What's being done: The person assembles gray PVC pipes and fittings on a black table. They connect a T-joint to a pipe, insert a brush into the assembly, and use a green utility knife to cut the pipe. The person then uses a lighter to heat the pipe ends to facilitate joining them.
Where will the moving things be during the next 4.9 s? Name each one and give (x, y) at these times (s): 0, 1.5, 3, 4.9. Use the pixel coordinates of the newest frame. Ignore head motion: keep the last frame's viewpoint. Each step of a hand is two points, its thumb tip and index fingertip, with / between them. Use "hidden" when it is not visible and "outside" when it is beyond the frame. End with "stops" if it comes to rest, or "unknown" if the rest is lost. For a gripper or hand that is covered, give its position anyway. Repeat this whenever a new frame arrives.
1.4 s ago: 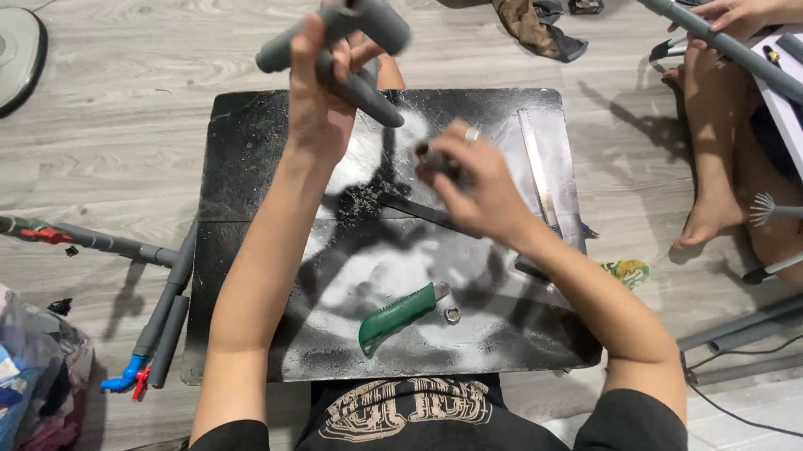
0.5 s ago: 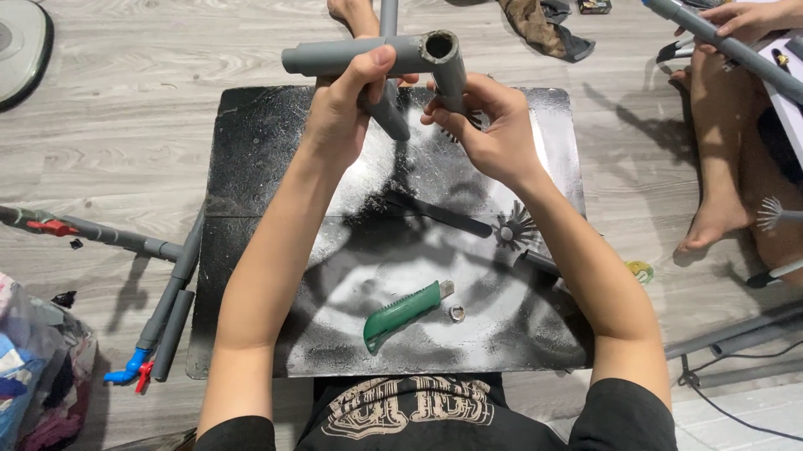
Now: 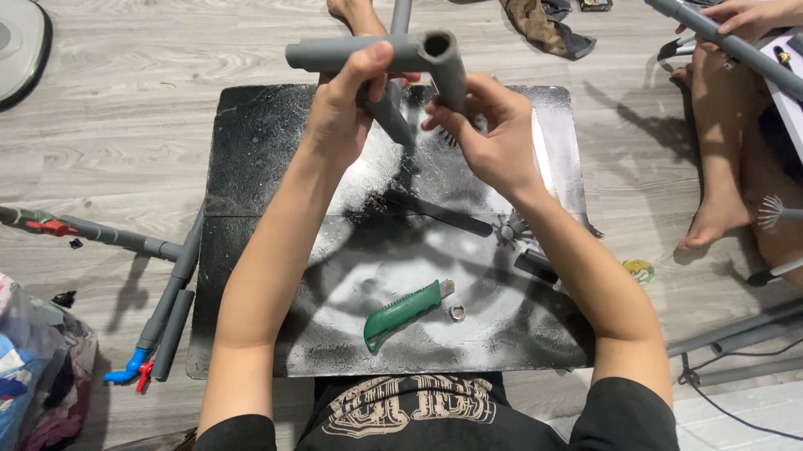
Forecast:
gray PVC pipe assembly with long branch: (380, 90) (358, 94) (380, 114) (383, 66)
short gray pipe with frayed brush end: (449, 83) (312, 156) (372, 183) (404, 158)
left hand: (381, 60)/(375, 90) (269, 16)/(357, 42) (328, 46)/(388, 87) (419, 79)/(403, 40)
right hand: (431, 117)/(435, 89) (428, 205)/(397, 157) (458, 44)/(477, 69) unknown

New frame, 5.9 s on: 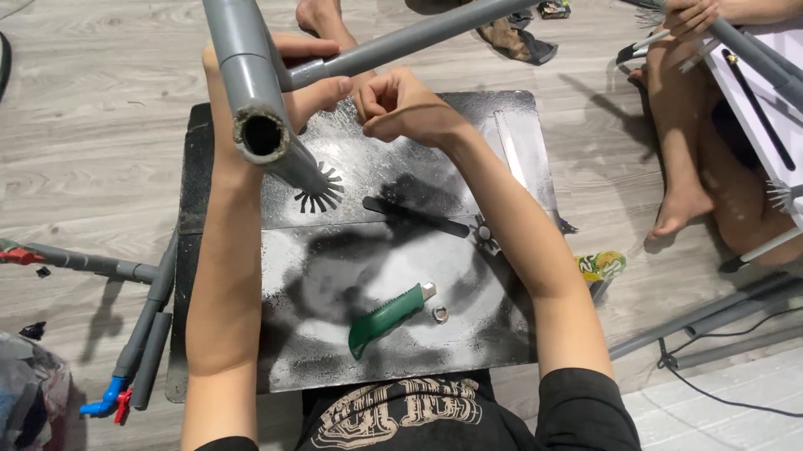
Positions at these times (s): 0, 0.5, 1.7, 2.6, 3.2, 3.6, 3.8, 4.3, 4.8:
gray PVC pipe assembly with long branch: (286, 75) (317, 83) (288, 92) (304, 202) (319, 199) (315, 195) (293, 192) (287, 193) (301, 195)
short gray pipe with frayed brush end: (292, 164) (289, 166) (243, 149) (271, 224) (273, 229) (273, 239) (277, 232) (273, 226) (286, 226)
green utility knife: (388, 318) (388, 318) (388, 318) (388, 318) (388, 318) (388, 318) (388, 318) (381, 255) (391, 246)
flat black sanding file: (417, 217) (417, 217) (417, 217) (417, 217) (417, 217) (417, 217) (398, 217) (411, 175) (419, 148)
left hand: (346, 91)/(328, 47) (328, 46)/(322, 62) (337, 99)/(315, 69) (345, 208)/(328, 165) (353, 207)/(329, 184) (352, 199)/(321, 175) (334, 181)/(300, 165) (324, 178)/(290, 163) (339, 194)/(306, 164)
right hand: (368, 133)/(391, 116) (362, 113)/(363, 104) (411, 187)/(418, 189) (426, 198)/(438, 185) (425, 198)/(447, 187) (427, 191)/(431, 165) (415, 240)/(413, 236) (385, 254)/(381, 245) (411, 233)/(408, 229)

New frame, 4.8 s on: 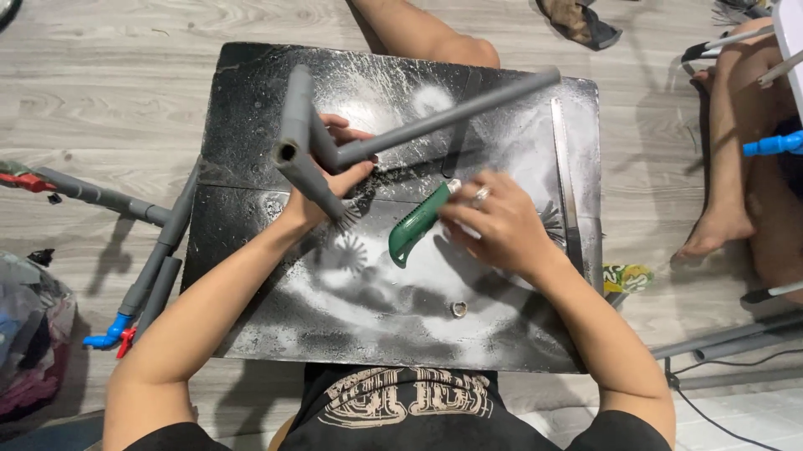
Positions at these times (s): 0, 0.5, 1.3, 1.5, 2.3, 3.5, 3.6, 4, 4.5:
gray PVC pipe assembly with long branch: (336, 158) (382, 199) (378, 177) (376, 179) (361, 164) (393, 167) (377, 165) (364, 162) (366, 163)
short gray pipe with frayed brush end: (316, 188) (358, 271) (359, 221) (358, 195) (344, 151) (378, 159) (364, 161) (315, 172) (313, 168)
small green lighter: hidden hidden hidden (156, 250) (439, 203) (475, 163) (482, 153) (496, 154) (508, 147)
left hand: (373, 161)/(344, 124) (366, 219)/(376, 166) (215, 254)/(199, 236) (170, 245)/(138, 236) (414, 215)/(405, 223) (418, 177)/(387, 143) (416, 178)/(396, 155) (413, 175)/(376, 120) (405, 170)/(363, 127)
right hand: (444, 213)/(441, 208) (452, 187)/(434, 172) (461, 187)/(435, 167) (458, 190)/(437, 169) (453, 234)/(441, 181) (466, 170)/(463, 160) (476, 163)/(475, 154) (490, 164)/(489, 155) (496, 155)/(497, 141)

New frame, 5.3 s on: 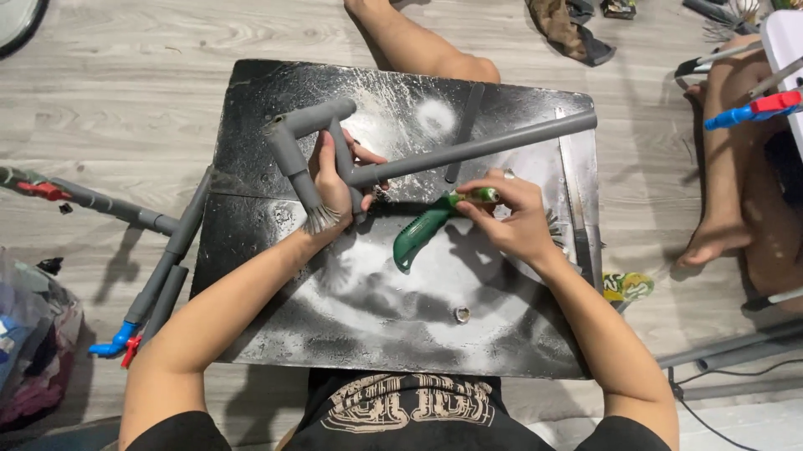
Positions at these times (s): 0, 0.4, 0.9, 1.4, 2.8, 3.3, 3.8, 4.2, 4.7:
gray PVC pipe assembly with long branch: (354, 173) (358, 122) (375, 127) (388, 137) (400, 146) (366, 139) (366, 134) (350, 129) (356, 123)
short gray pipe with frayed brush end: (300, 179) (289, 144) (340, 143) (331, 167) (372, 186) (343, 166) (341, 147) (310, 127) (306, 119)
small green lighter: (476, 197) (476, 167) (469, 161) (467, 161) (462, 196) (444, 215) stops
left hand: (315, 132)/(344, 139) (315, 71)/(352, 72) (346, 78)/(380, 81) (348, 89)/(394, 101) (395, 105)/(394, 75) (338, 105)/(365, 108) (339, 97)/(372, 119) (317, 81)/(355, 102) (355, 95)/(344, 86)
right hand: (454, 202)/(456, 189) (467, 179)/(457, 179) (471, 164)/(445, 168) (465, 166)/(447, 169) (471, 183)/(449, 207) (425, 219)/(451, 220) (424, 216)/(452, 221) (423, 217)/(452, 221) (422, 218)/(447, 216)

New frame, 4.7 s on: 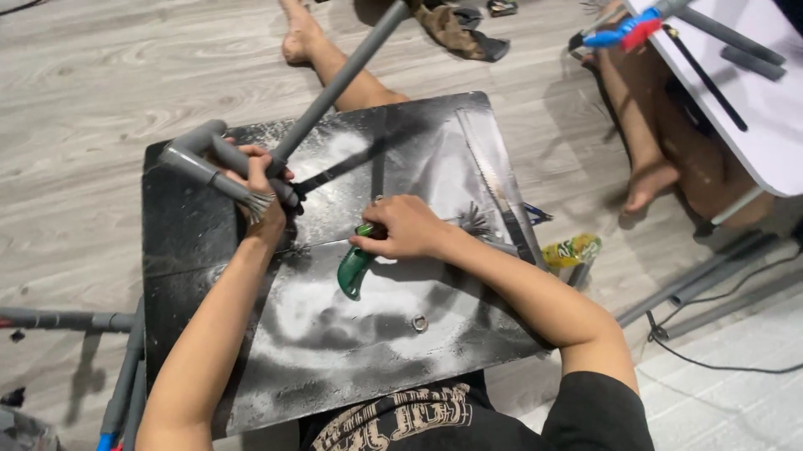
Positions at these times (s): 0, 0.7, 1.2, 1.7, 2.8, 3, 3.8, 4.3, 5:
short gray pipe with frayed brush end: (216, 180) (210, 146) (191, 183) (191, 182) (191, 184) (191, 185) (199, 183) (193, 188) (219, 165)
left hand: (259, 147)/(248, 142) (249, 152)/(222, 138) (241, 157)/(218, 141) (247, 164)/(222, 137) (245, 158)/(227, 140) (245, 157)/(226, 138) (256, 160)/(228, 136) (255, 164)/(225, 142) (312, 160)/(257, 127)

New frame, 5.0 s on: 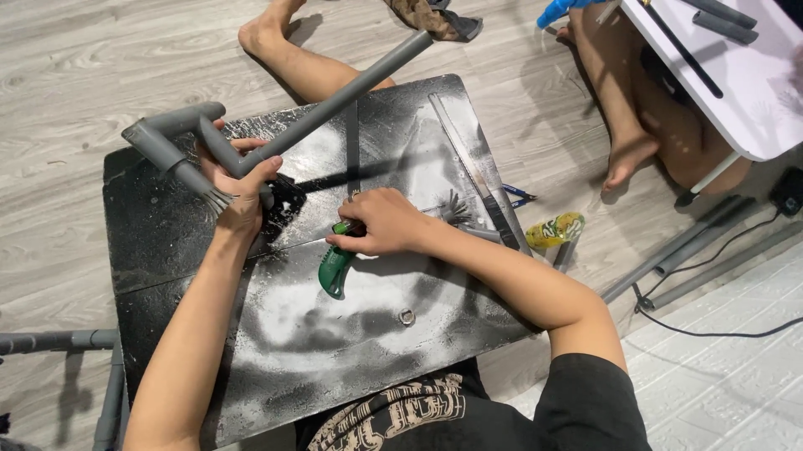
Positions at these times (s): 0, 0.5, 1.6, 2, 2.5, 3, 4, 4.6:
gray PVC pipe assembly with long branch: (238, 165) (238, 165) (237, 165) (277, 175) (285, 181) (281, 182) (276, 185) (285, 185)
short gray pipe with frayed brush end: (179, 167) (183, 165) (203, 226) (231, 239) (239, 243) (235, 243) (242, 252) (251, 252)
small green lighter: (346, 228) (347, 228) (371, 184) (369, 191) (373, 194) stops
left hand: (281, 155)/(218, 123) (282, 156)/(218, 124) (285, 161)/(200, 92) (285, 167)/(243, 108) (292, 170)/(254, 109) (282, 167)/(258, 110) (280, 170)/(264, 121) (297, 177)/(254, 113)
right hand: (335, 242)/(362, 230) (333, 239)/(362, 231) (374, 168)/(382, 199) (374, 170)/(383, 203) (376, 172)/(384, 210) (380, 177)/(382, 214) (378, 176)/(377, 215) (377, 169)/(368, 206)

